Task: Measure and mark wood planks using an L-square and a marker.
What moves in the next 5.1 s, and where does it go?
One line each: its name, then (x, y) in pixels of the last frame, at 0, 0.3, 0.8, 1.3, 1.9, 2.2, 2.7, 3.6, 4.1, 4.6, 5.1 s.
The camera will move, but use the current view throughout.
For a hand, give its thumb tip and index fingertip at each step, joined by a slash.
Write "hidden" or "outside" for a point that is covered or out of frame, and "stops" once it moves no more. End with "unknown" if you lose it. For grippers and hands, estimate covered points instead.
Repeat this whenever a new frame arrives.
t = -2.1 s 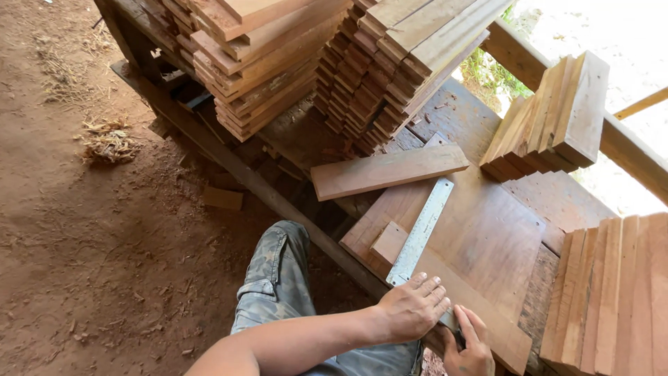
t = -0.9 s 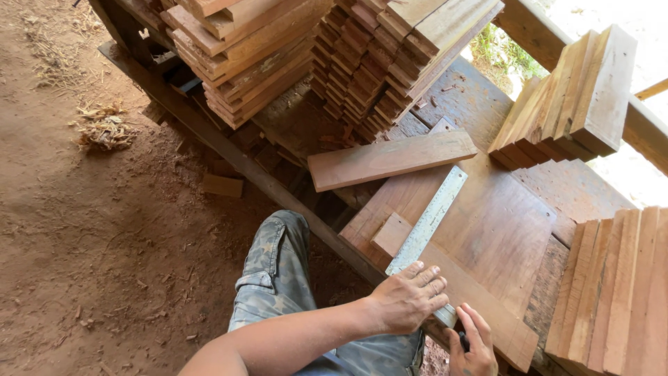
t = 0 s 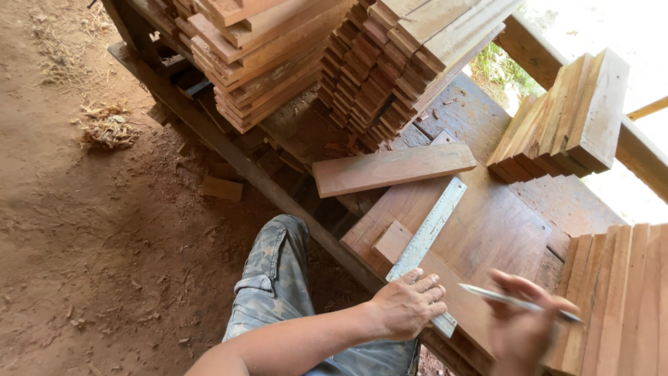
metal L-square: (422, 238) (419, 239) (426, 229) (430, 223) (435, 218) (434, 222) (420, 240) (413, 234) (415, 234) (437, 251) (437, 249)
pen with black cap: (519, 303) (462, 268) (444, 254) (421, 242) (419, 241) (420, 232) (487, 260) (460, 336) (483, 315) (473, 355) (468, 361)
reddish wood plank: (456, 298) (456, 298) (456, 298) (456, 298) (456, 298) (456, 298) (456, 298) (446, 296) (450, 296) (475, 318) (475, 318)
left hand: (433, 314)/(438, 305) (431, 316)/(430, 309) (426, 317)/(432, 309) (427, 315)/(426, 313) (432, 315)/(433, 309) (432, 321)/(431, 312) (426, 315)/(431, 309) (419, 313)/(426, 297) (419, 313)/(428, 297) (444, 338)/(445, 318) (444, 334)/(445, 316)
right hand: (577, 305)/(515, 285) (502, 255)/(464, 253) (421, 258)/(422, 243) (403, 255)/(406, 249) (402, 259)/(406, 253) (408, 244)/(412, 241) (457, 256)/(457, 253) (438, 330)/(448, 321) (468, 302)/(477, 297) (447, 348)/(462, 333) (448, 351)/(459, 341)

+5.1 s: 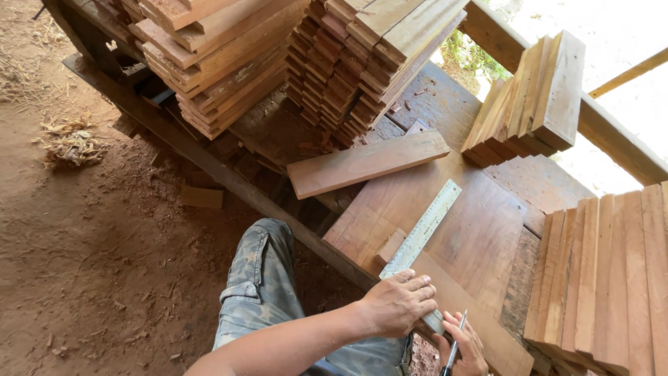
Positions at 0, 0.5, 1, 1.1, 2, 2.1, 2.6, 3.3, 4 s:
metal L-square: (415, 238) (415, 237) (414, 234) (414, 233) (420, 222) (420, 222) (423, 218) (425, 214) (426, 222)
pen with black cap: (455, 344) (460, 336) (435, 275) (431, 263) (410, 239) (411, 238) (420, 222) (433, 206) (419, 236)
left hand: (428, 321)/(428, 304) (427, 319)/(428, 302) (420, 310)/(420, 305) (420, 312)/(422, 304) (417, 309)/(411, 310) (417, 308)/(410, 312) (419, 309)/(421, 305) (420, 315)/(420, 307) (422, 315)/(423, 308)
right hand: (436, 336)/(445, 326) (437, 335)/(449, 317) (413, 261)/(412, 241) (406, 257)/(402, 244) (394, 253)/(396, 248) (393, 252)/(395, 249) (404, 235)/(406, 233) (413, 224)/(418, 225) (409, 237)/(410, 231)

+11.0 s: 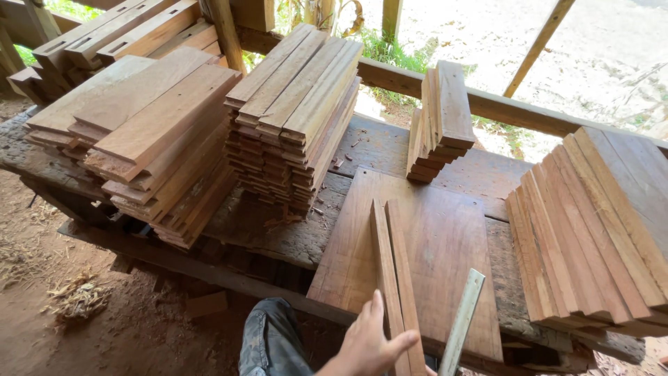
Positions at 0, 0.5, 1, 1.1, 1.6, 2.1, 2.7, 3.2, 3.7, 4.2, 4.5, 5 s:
metal L-square: hidden hidden hidden (527, 343) (499, 276) (523, 318) (522, 297) (500, 276) stops
pen with black cap: hidden hidden hidden hidden (495, 307) (505, 307) (519, 307) (506, 288) (484, 156) (478, 175) (471, 255) (478, 243)
reddish wood plank: (405, 287) (389, 264) (387, 273) (385, 270) (397, 283) (391, 275) (394, 276) (395, 275) (389, 268) (332, 259) (401, 282) (401, 280)
reddish wood plank: (386, 282) (388, 252) (393, 259) (391, 257) (403, 266) (395, 261) (402, 263) (401, 262) (403, 263) (337, 246) (406, 270) (406, 268)
pale wood plank with knot: (454, 102) (454, 102) (454, 102) (454, 102) (454, 102) (454, 102) (454, 102) (454, 102) (454, 102) (448, 135) (426, 209) (420, 219)
left hand: (415, 337)/(376, 295) (366, 268)/(388, 246) (341, 254)/(361, 219) (332, 252)/(319, 203) (327, 262)/(314, 231) (374, 290)/(359, 234) (393, 259)/(390, 260) (391, 274)/(390, 262) (394, 256)/(391, 258) (393, 262)/(389, 264) (391, 291)/(389, 263) (390, 285)/(386, 265)

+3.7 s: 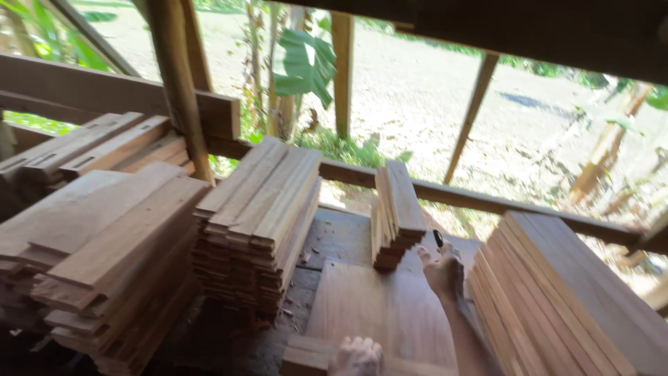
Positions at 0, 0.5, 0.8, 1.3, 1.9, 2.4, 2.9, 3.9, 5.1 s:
pen with black cap: (439, 242) (439, 260) (449, 343) (453, 328) (419, 283) (425, 349) outside hidden hidden
reddish wood plank: (371, 369) (308, 366) outside outside outside (364, 374) stops
reddish wood plank: (384, 360) (314, 349) (389, 368) (388, 366) (389, 368) (367, 355) stops
pale wood plank with knot: (405, 197) (406, 226) (398, 298) (394, 309) (390, 278) (376, 312) (274, 351) outside (397, 324)
left hand: (374, 354)/(371, 357) (374, 362)/(370, 364) outside/(369, 364) outside/(368, 366) (371, 375)/(369, 369) (345, 371)/(351, 351) outside/(266, 375) outside (415, 330)/(426, 318)
right hand: (421, 252)/(438, 252) (419, 276)/(442, 249) (454, 326)/(447, 299) (461, 325)/(449, 312) (411, 289)/(409, 288) (412, 352)/(395, 362) outside outside unknown

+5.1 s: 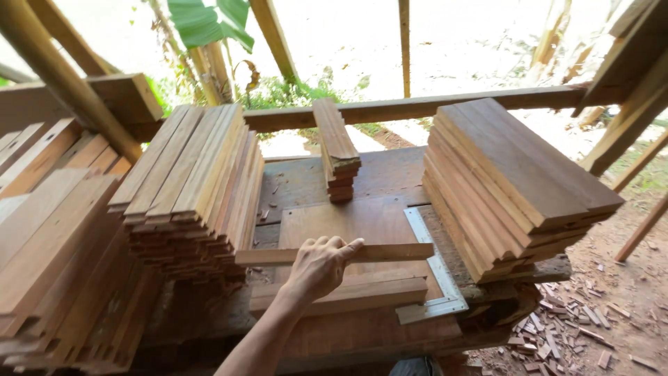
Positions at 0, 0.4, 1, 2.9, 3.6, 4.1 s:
pen with black cap: hidden hidden hidden (442, 288) outside (454, 305)
reddish wood plank: (342, 300) (342, 300) (358, 296) (353, 296) (337, 310) (337, 310)
reddish wood plank: (347, 284) (347, 284) (359, 283) (349, 282) (338, 295) (338, 295)
pale wood plank with knot: (334, 253) (342, 263) (350, 275) (343, 273) (336, 283) (336, 283)
left hand: (351, 252)/(362, 238) (358, 262)/(358, 253) (347, 308)/(342, 275) (239, 299)/(259, 280) (340, 325)/(323, 268) (324, 311)/(323, 286)

